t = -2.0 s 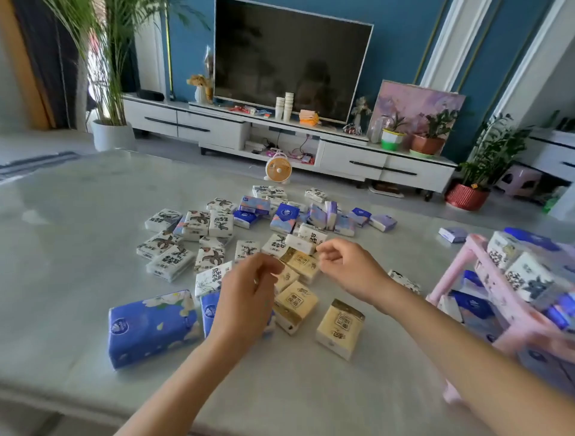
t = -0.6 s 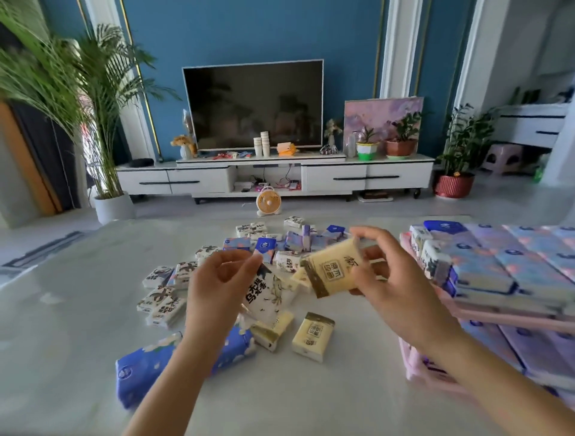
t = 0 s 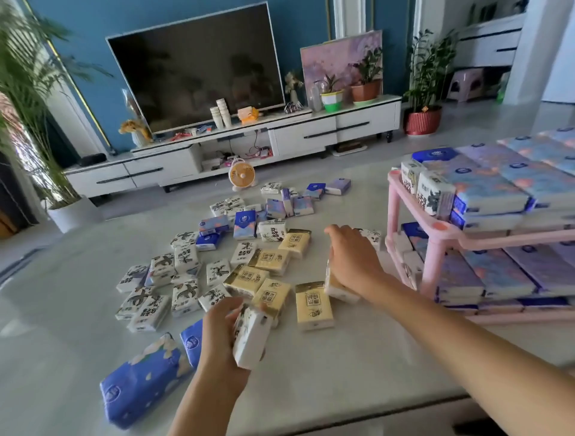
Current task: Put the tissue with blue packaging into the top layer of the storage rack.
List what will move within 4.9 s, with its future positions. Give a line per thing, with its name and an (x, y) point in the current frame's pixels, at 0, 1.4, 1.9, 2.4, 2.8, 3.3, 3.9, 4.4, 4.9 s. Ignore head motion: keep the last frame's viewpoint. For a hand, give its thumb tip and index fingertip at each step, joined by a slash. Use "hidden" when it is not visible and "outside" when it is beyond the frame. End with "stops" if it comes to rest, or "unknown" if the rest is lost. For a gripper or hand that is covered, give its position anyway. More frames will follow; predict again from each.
white printed tissue pack: (252, 337) (523, 78) (556, 103) (535, 116) (567, 92) outside outside outside outside
white printed tissue pack: (370, 238) outside outside outside outside outside stops
left hand: (247, 301)/(265, 308) (563, 52)/(569, 61) (563, 87)/outside (541, 102)/(553, 107) outside outside outside outside/(568, 126) outside
right hand: (333, 241)/(329, 225) outside outside outside outside outside outside outside outside/(573, 129)

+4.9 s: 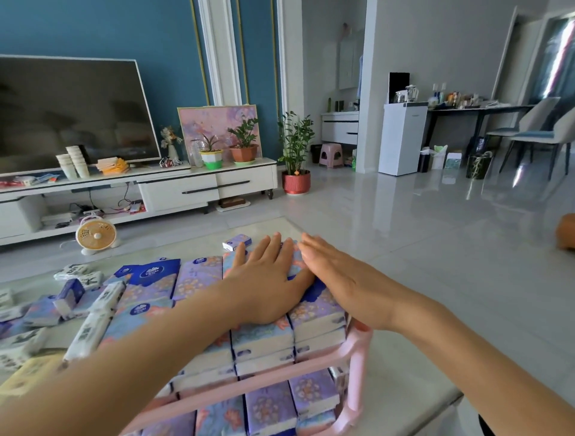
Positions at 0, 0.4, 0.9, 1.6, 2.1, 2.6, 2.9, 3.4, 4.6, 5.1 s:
left hand: (318, 277)/(298, 241) (300, 276)/(295, 239) (95, 228)/(124, 247) (119, 262)/(139, 276) (151, 256)/(156, 272) (125, 237)/(148, 251) outside/(23, 306) outside outside outside
right hand: (294, 259)/(290, 240) (283, 269)/(279, 240) (322, 225)/(312, 245) (290, 225)/(291, 238) (259, 240)/(272, 227) (261, 232)/(268, 225) (158, 249)/(162, 236) outside outside outside

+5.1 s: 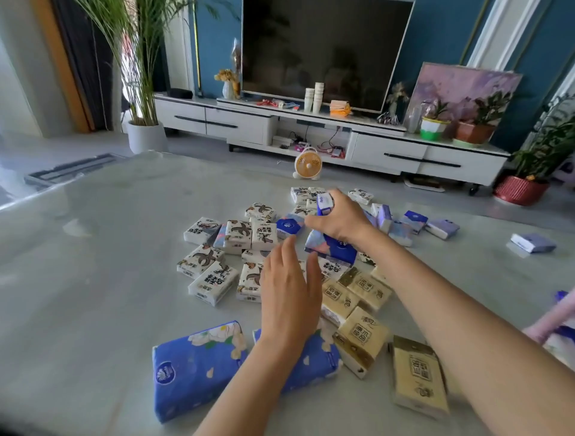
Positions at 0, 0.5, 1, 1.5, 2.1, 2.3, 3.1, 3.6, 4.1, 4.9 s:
light blue floral tissue pack: (324, 204) (553, 287) outside outside outside outside outside stops
dark blue and floral tissue pack: (331, 247) (529, 386) outside outside outside outside outside stops
left hand: (318, 252)/(302, 238) outside outside outside outside outside outside (428, 272)/(429, 258) (320, 249)/(328, 235) (373, 234)/(373, 203)
right hand: (300, 217)/(316, 206) (515, 336)/(525, 215) outside outside outside outside outside (534, 294)/(518, 282) (422, 259)/(414, 251) (381, 220)/(391, 221)

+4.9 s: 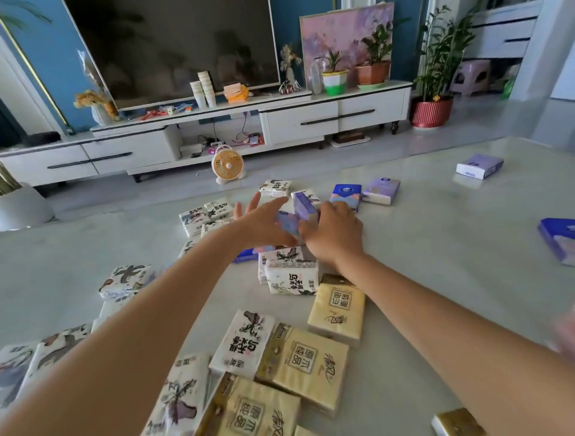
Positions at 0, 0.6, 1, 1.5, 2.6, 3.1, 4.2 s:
light blue floral tissue pack: (287, 223) (278, 191) (317, 108) hidden outside outside outside
purple floral tissue pack: (305, 207) (317, 178) (398, 153) hidden hidden hidden hidden
left hand: (300, 240)/(287, 195) (289, 225)/(279, 143) (332, 180)/outside unknown
right hand: (303, 215)/(319, 209) (318, 186)/(328, 194) (378, 156)/(387, 146) unknown

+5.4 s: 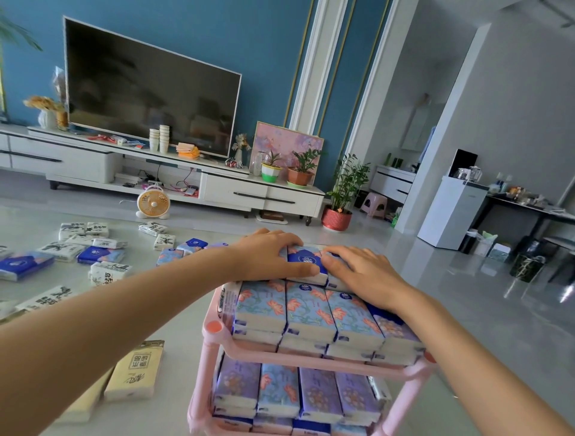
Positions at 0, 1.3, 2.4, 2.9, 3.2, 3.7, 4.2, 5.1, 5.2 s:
light blue floral tissue pack: (170, 258) (170, 258) (156, 247) (5, 212) (129, 245) (319, 296) (317, 292) (297, 309) (297, 309)
dark blue and floral tissue pack: (99, 255) (99, 255) hidden (7, 222) (108, 236) (269, 288) (276, 285) (272, 290) (272, 290)
left hand: (319, 265)/(306, 239) (22, 286)/(45, 273) (104, 249)/(85, 251) (23, 271)/(53, 213) (108, 293)/(162, 212) (269, 319)/(295, 273) (275, 300)/(291, 252) (280, 261)/(275, 262) (279, 256)/(276, 259)
right hand: (323, 255)/(318, 247) (84, 287)/(69, 282) (151, 256)/(167, 245) outside/(44, 209) unknown

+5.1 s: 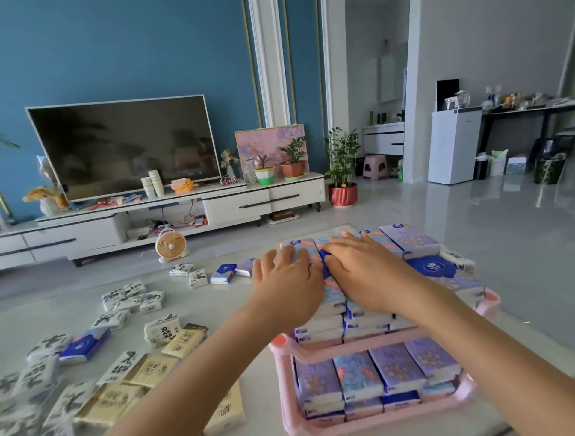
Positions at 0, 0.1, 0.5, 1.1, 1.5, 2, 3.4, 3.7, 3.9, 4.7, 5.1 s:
dark blue and floral tissue pack: (224, 273) (224, 273) (224, 273) (224, 273) (224, 273) (224, 273) (288, 229) (398, 246) (410, 268) (400, 274) (400, 274)
purple floral tissue pack: (246, 268) (246, 268) (246, 268) (246, 268) (246, 268) hidden (393, 282) (505, 257) (457, 259) (439, 266) (439, 266)
left hand: (315, 260)/(308, 261) (312, 255)/(309, 258) (258, 253)/(265, 252) (138, 349)/(153, 335) (169, 306)/(179, 293) (217, 275)/(217, 252) (328, 291)/(305, 177) (440, 267)/(408, 211) (449, 282)/(418, 224) (370, 224)/(331, 205) (324, 225)/(303, 224)
right hand: (326, 250)/(321, 249) (325, 250)/(322, 258) (332, 228)/(320, 232) (157, 363)/(146, 370) (220, 295)/(222, 278) (234, 265)/(248, 245) (380, 339)/(391, 229) (505, 295)/(503, 225) (475, 281)/(443, 223) (419, 211)/(400, 201) (400, 222)/(386, 239)

